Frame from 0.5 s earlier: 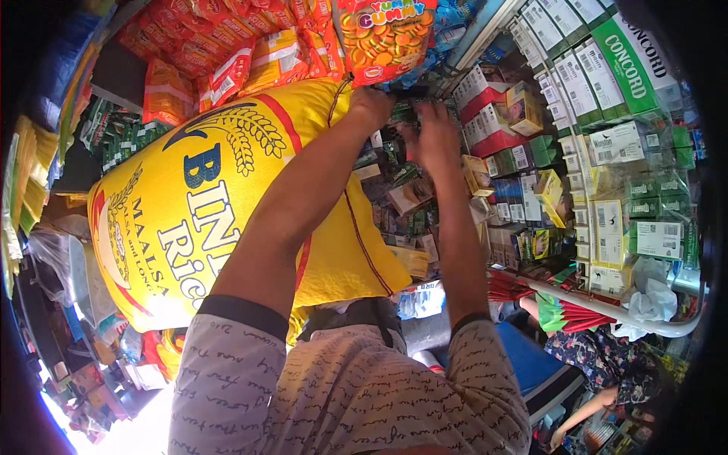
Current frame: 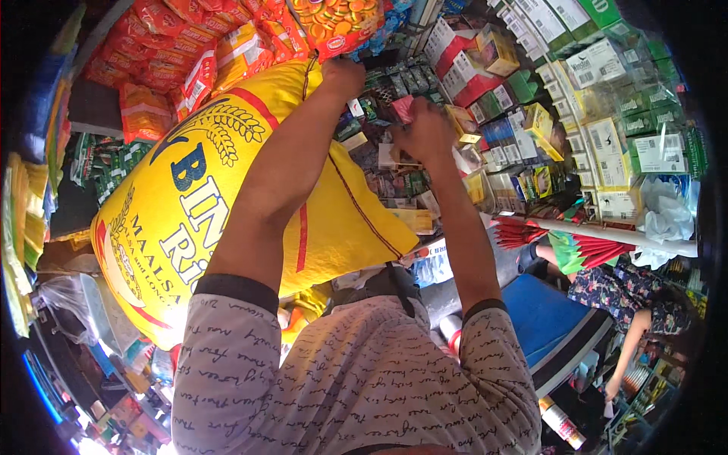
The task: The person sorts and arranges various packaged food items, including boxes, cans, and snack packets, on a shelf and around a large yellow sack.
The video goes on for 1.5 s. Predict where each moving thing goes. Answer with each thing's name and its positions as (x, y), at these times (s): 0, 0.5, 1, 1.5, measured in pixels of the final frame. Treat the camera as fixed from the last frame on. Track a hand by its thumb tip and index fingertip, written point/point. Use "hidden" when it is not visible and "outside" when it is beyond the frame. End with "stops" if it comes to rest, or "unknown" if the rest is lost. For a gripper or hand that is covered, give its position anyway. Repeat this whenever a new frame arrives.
red and white cigarette pack: (403, 109) (406, 126) (387, 148) (409, 187)
small yellow cigarette pack: (462, 123) (462, 123) (462, 123) (423, 110)
red and white cigarette pack: hidden (468, 170) (468, 170) (460, 158)
left hand: (353, 84)/(352, 75) (359, 124)/(359, 110) (381, 109)/(381, 89) (388, 140)/(407, 126)
right hand: (397, 130)/(417, 109) (403, 142)/(423, 119) (402, 166)/(403, 134) (417, 211)/(430, 178)

